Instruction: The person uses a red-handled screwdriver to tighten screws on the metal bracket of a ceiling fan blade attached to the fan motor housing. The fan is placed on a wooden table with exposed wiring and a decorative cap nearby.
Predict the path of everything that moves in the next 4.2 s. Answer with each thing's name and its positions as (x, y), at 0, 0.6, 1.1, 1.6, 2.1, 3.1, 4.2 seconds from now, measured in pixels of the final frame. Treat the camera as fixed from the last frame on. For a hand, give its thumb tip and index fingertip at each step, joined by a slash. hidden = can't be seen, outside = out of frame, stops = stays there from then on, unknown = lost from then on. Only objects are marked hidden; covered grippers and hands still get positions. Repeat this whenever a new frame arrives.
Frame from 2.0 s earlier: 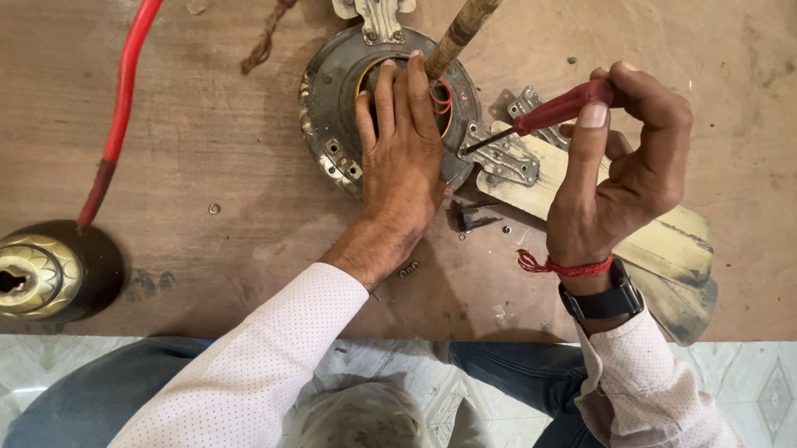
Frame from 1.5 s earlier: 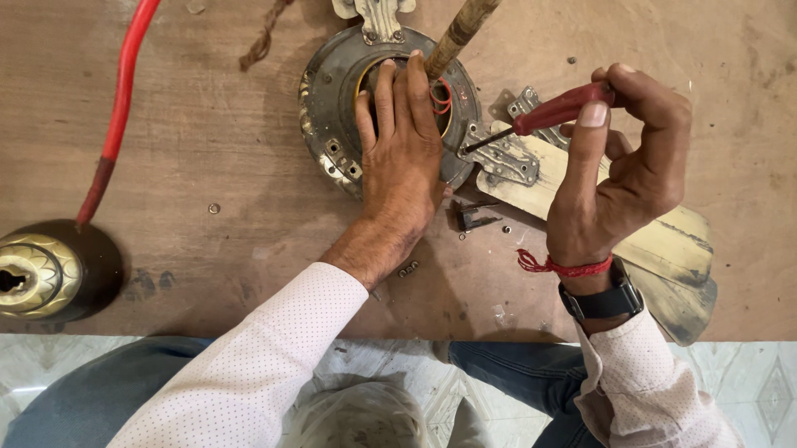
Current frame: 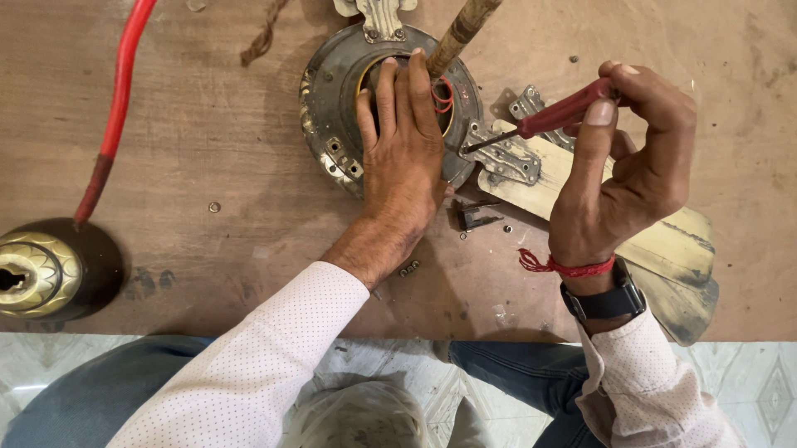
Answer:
left hand: (424, 159)/(418, 54) (438, 173)/(418, 59) (434, 173)/(416, 63) (427, 167)/(416, 59) stops

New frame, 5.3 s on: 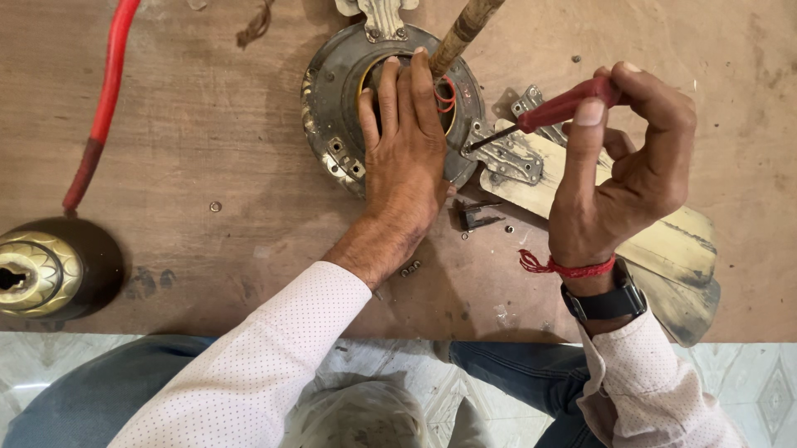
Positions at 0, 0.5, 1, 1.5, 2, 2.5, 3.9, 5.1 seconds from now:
red-handled screwdriver: (545, 113) (547, 113) (547, 116) (547, 117) (547, 116) (551, 115) (509, 155) (452, 252)
left hand: (424, 155)/(420, 57) (426, 160)/(420, 56) (440, 173)/(420, 58) (433, 167)/(421, 61) (422, 157)/(421, 53) (431, 160)/(422, 53) (441, 167)/(421, 46) (443, 165)/(421, 48)
right hand: (597, 102)/(619, 83) (604, 101)/(618, 80) (599, 104)/(620, 80) (594, 100)/(621, 78) (588, 101)/(618, 75) (597, 99)/(629, 66) (483, 157)/(480, 133) (444, 270)/(437, 259)

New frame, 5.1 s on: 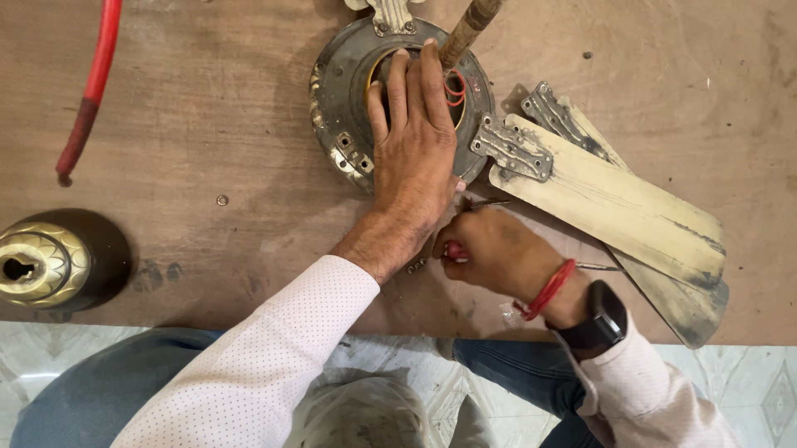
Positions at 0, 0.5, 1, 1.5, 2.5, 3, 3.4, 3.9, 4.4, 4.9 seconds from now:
red-handled screwdriver: (456, 251) (438, 252) (440, 243) (539, 158) (547, 169) (498, 202) (503, 205) (480, 281) (487, 270) (484, 269)
ceiling fan motor assembly with downrod: (402, 106) (402, 106) (402, 106) (402, 106) (402, 106) (402, 106) (402, 106) (402, 106) (423, 160) (428, 150)
cream fan blade with metal bracket: (605, 200) (605, 200) (605, 200) (618, 200) (662, 245) (711, 256) stops
left hand: (448, 165)/(429, 48) (455, 174)/(430, 49) (455, 174)/(431, 50) (458, 176)/(430, 46) (425, 235)/(391, 106) (390, 246)/(369, 147) (401, 239)/(359, 161) (405, 208)/(393, 177) (438, 115)/(410, 48) (488, 109)/(487, 24)
right hand: (448, 269)/(441, 258) (439, 264)/(433, 255) (441, 267)/(428, 249) (504, 165)/(515, 127) (517, 175)/(531, 150) (466, 206)/(474, 186) (473, 200)/(475, 184) (474, 227)/(465, 214) (484, 202)/(474, 198) (480, 204)/(474, 187)

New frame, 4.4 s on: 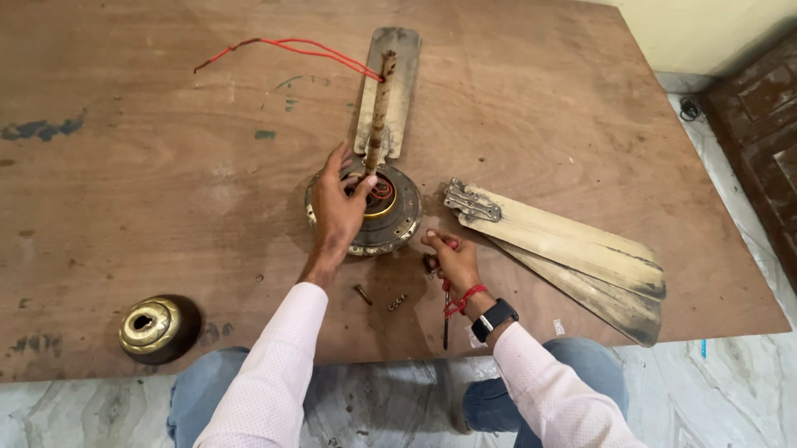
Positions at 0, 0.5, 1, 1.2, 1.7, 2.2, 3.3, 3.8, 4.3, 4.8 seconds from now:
red-handled screwdriver: (447, 289) (442, 287) (440, 294) (436, 286) (433, 282) (433, 283) (431, 282) (475, 175) (461, 158) (451, 159)
ceiling fan motor assembly with downrod: (364, 207) (368, 200) (365, 194) (363, 182) (359, 174) (365, 171) (359, 173) (350, 174) (345, 173) (343, 171)
left hand: (373, 177)/(347, 140) (399, 167)/(383, 120) (379, 144)/(369, 126) (373, 135)/(364, 120) (365, 123)/(350, 116) (372, 118)/(355, 110) (377, 124)/(358, 116) (381, 129)/(366, 120) stops
right hand: (432, 235)/(427, 234) (427, 236)/(423, 226) (410, 244)/(405, 237) (406, 234)/(411, 223) (401, 231)/(396, 220) (396, 230)/(393, 229) (388, 247)/(378, 241) (477, 164)/(484, 128) (463, 140)/(481, 120) (450, 139)/(466, 118)

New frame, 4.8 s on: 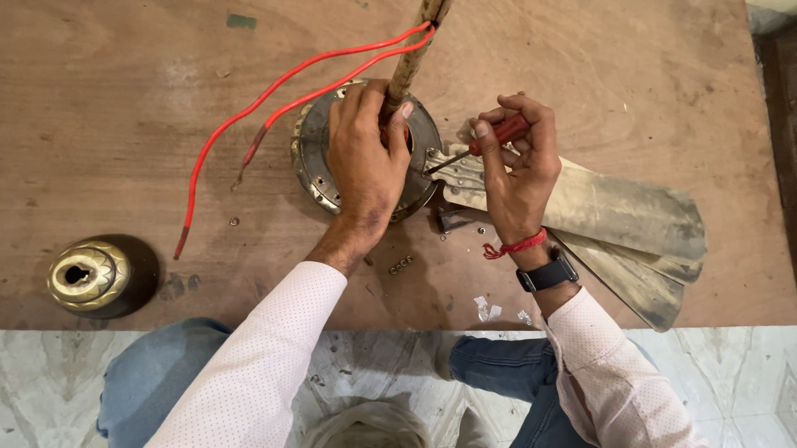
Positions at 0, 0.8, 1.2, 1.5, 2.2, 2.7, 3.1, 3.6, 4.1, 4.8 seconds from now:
red-handled screwdriver: (481, 146) (475, 142) (463, 143) (463, 143) (467, 143) (462, 142) (471, 143) (463, 147) (463, 148) (456, 155)
right hand: (482, 123)/(504, 100) (478, 134)/(511, 101) (469, 137)/(491, 102) (468, 131)/(484, 102) (468, 133)/(496, 101) (469, 127)/(480, 106) (475, 124)/(501, 96) (463, 133)/(485, 104) (463, 134)/(482, 113) (453, 143)/(465, 121)

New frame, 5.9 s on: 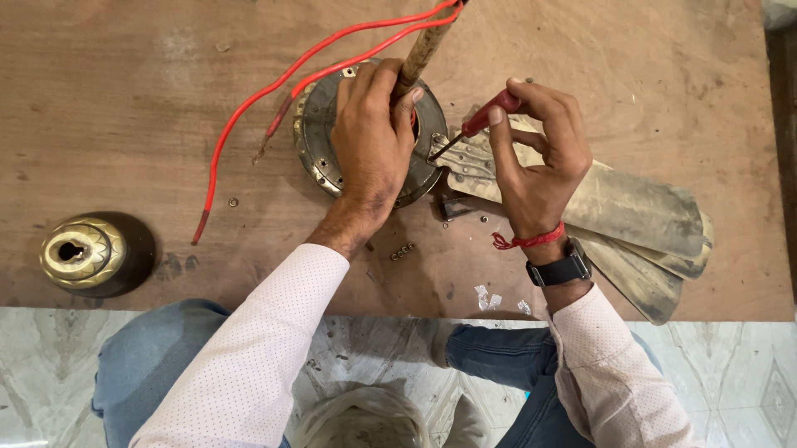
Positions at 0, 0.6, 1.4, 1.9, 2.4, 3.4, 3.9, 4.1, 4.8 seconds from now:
right hand: (497, 111)/(514, 81) (510, 106)/(520, 80) (507, 105)/(516, 85) (511, 103)/(519, 84) (510, 103)/(523, 83) (516, 104)/(522, 88) (511, 107)/(522, 86) stops

